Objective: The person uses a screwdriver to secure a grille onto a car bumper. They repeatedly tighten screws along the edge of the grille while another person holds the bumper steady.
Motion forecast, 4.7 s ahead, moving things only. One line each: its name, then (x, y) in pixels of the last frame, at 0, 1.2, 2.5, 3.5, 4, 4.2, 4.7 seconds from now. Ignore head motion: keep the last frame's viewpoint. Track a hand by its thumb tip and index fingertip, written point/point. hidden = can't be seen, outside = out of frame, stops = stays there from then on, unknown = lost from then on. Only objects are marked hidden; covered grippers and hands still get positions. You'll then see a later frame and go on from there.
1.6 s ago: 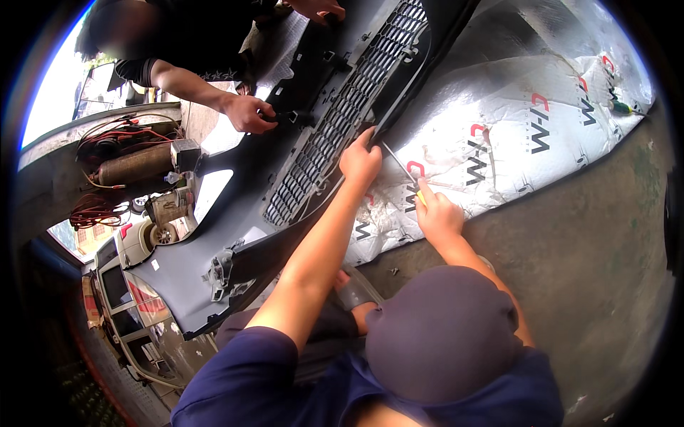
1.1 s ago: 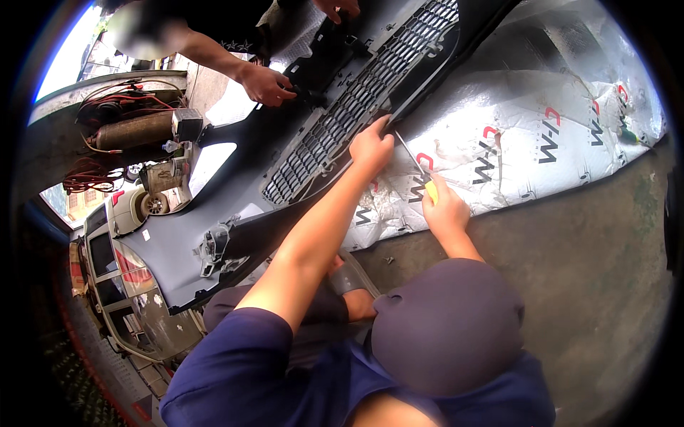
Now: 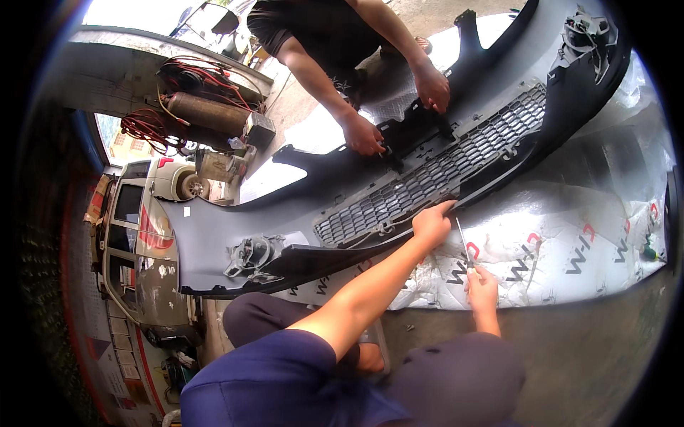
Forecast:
orange-handled screwdriver: (467, 254) (471, 262) (538, 216) (513, 154) (508, 144) (503, 143) (490, 136)
left hand: (443, 217)/(453, 201) (447, 213)/(454, 198) (478, 169)/(469, 166) (480, 176)/(475, 172) (478, 179)/(476, 175) (479, 177)/(476, 175) (484, 186)/(484, 182)
right hand: (471, 270)/(475, 259) (478, 271)/(470, 271) (553, 226)/(553, 213) (525, 150)/(520, 139) (520, 143)/(516, 133) (512, 135)/(508, 127) (490, 133)/(495, 132)

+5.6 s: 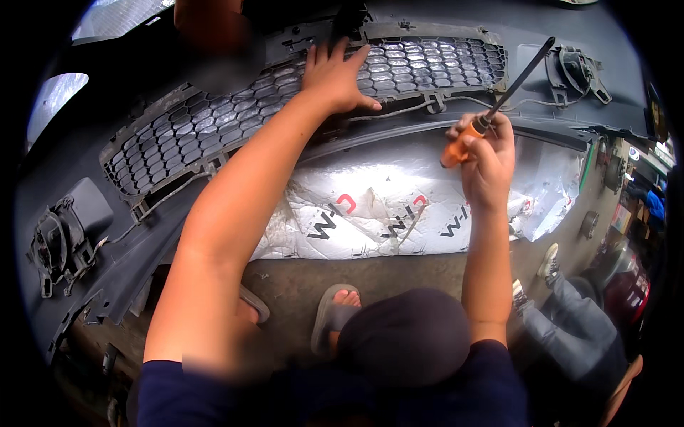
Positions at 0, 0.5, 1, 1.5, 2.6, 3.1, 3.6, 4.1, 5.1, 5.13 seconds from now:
orange-handled screwdriver: (492, 113) (469, 83) (464, 95) (456, 95) (385, 186) (379, 199) (414, 162) (412, 156) stops
right hand: (470, 133)/(478, 115) (460, 54)/(443, 85) (449, 67)/(436, 95) (433, 67)/(424, 97) (400, 217)/(391, 187) (407, 232)/(383, 191) (400, 172)/(404, 179) (398, 168)/(399, 176) stops

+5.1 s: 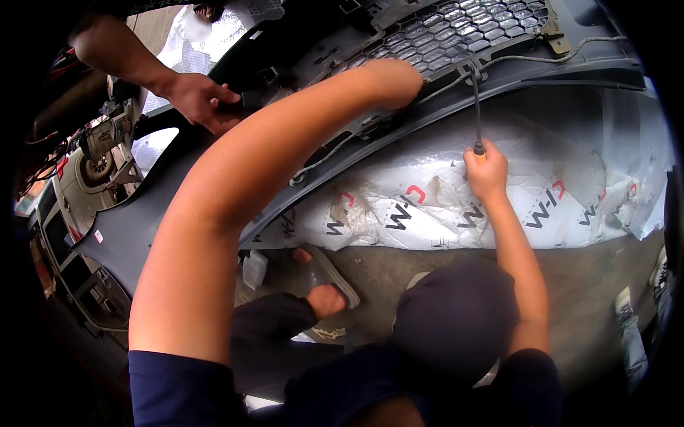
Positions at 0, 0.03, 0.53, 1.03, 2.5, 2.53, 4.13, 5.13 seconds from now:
orange-handled screwdriver: (479, 133) (480, 134) (489, 127) (429, 157) (430, 159) (431, 160) (456, 53) (430, 66)
left hand: (396, 91)/(395, 93) (399, 92)/(395, 93) (364, 124)/(350, 99) (372, 131)/(358, 105) (369, 131)/(355, 107) (369, 131)/(356, 108) (415, 84)/(378, 78) (405, 80)/(384, 76)
right hand: (468, 149)/(472, 155) (468, 149)/(473, 155) (474, 146)/(478, 148) (449, 169)/(451, 153) (460, 181)/(455, 165) (460, 181)/(456, 165) outside/(472, 4) (387, 47)/(407, 60)

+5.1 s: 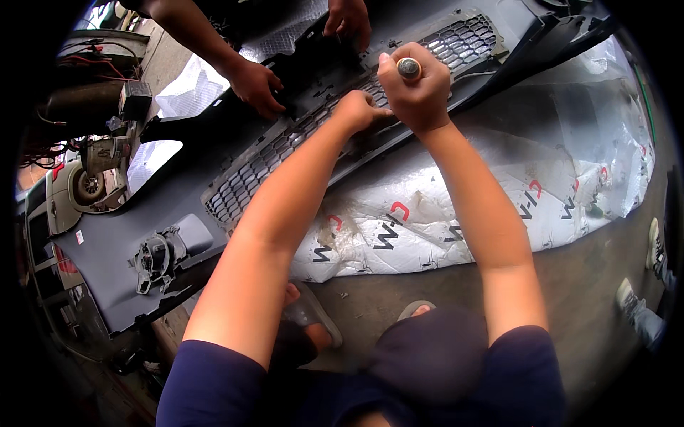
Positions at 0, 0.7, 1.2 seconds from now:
orange-handled screwdriver: (407, 73) (460, 181) (490, 199)
left hand: (388, 116)/(371, 115) (405, 153)/(392, 112) (392, 148)/(385, 110)
right hand: (377, 59)/(391, 71) (451, 205)/(460, 178) (526, 210)/(509, 198)

